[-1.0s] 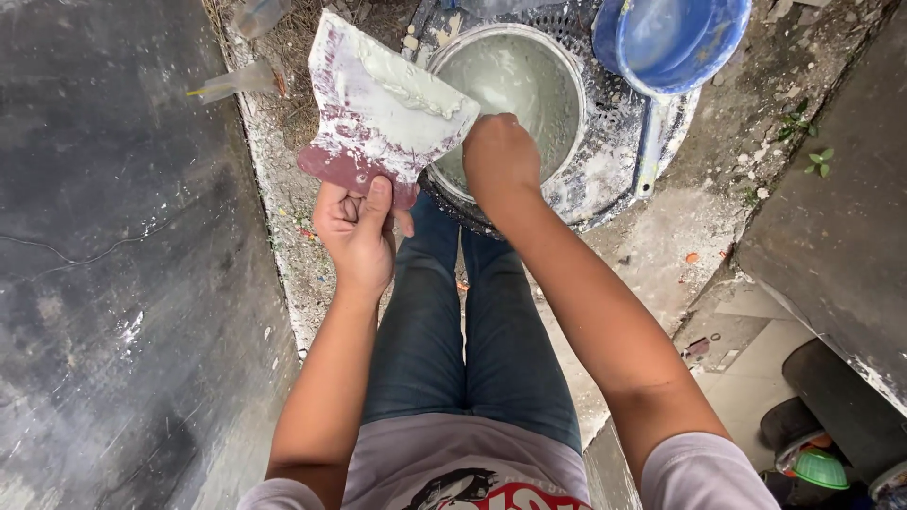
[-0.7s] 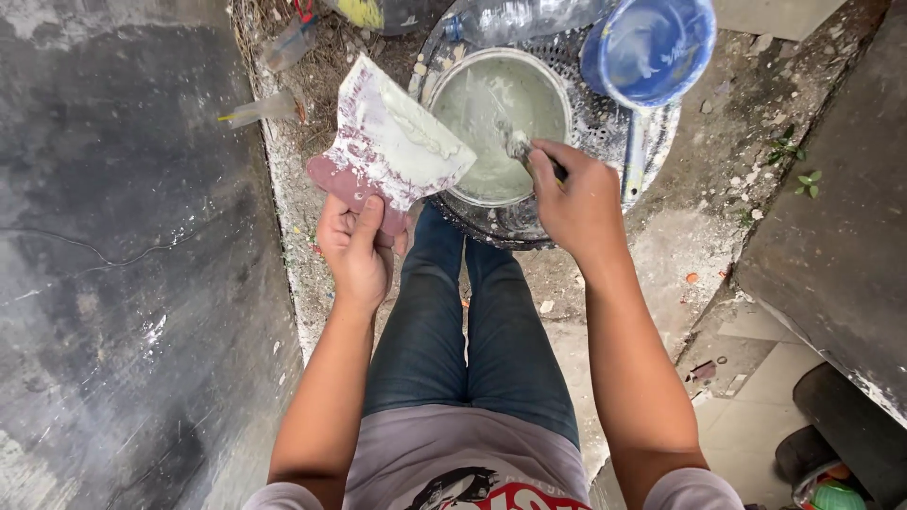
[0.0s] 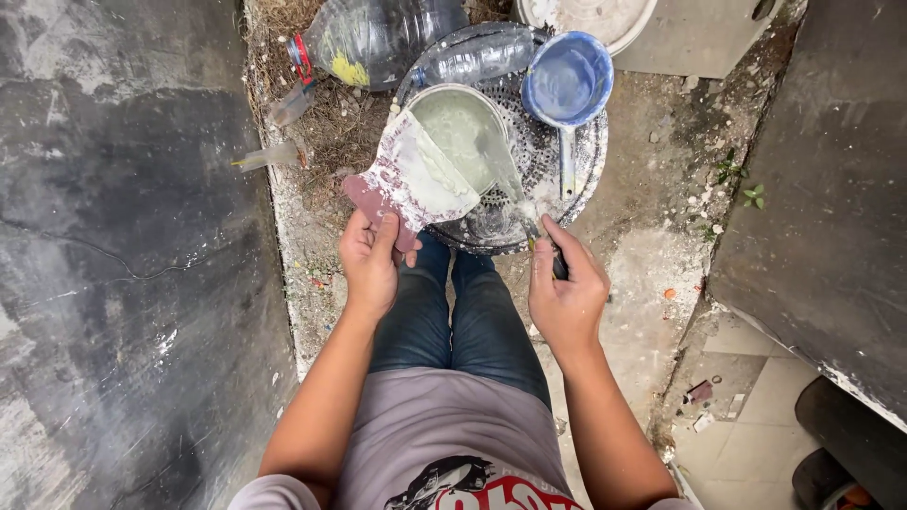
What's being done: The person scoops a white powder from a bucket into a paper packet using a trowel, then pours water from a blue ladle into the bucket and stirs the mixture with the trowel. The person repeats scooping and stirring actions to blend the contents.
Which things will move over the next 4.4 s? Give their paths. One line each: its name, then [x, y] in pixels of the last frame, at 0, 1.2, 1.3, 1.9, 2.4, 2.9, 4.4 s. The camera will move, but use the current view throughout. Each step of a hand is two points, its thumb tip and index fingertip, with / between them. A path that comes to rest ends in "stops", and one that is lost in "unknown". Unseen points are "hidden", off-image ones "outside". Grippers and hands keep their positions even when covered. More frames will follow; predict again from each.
wide maroon plastic scraper: [408, 178] [423, 175] [420, 170] [419, 154] [419, 147] [429, 145] [382, 188]
putty knife with yellow-black handle: [519, 203] [503, 258] [508, 263] [518, 263] [523, 270] [528, 268] [585, 264]
left hand: [389, 215]/[398, 210] [429, 220]/[437, 209] [425, 218]/[434, 209] [419, 206]/[429, 193] [416, 197]/[429, 186] [413, 185]/[429, 177] [372, 254]/[379, 230]
right hand: [539, 241]/[547, 216] [506, 319]/[518, 296] [515, 323]/[528, 301] [531, 329]/[544, 308] [533, 331]/[543, 311] [536, 330]/[547, 311] [607, 330]/[609, 302]

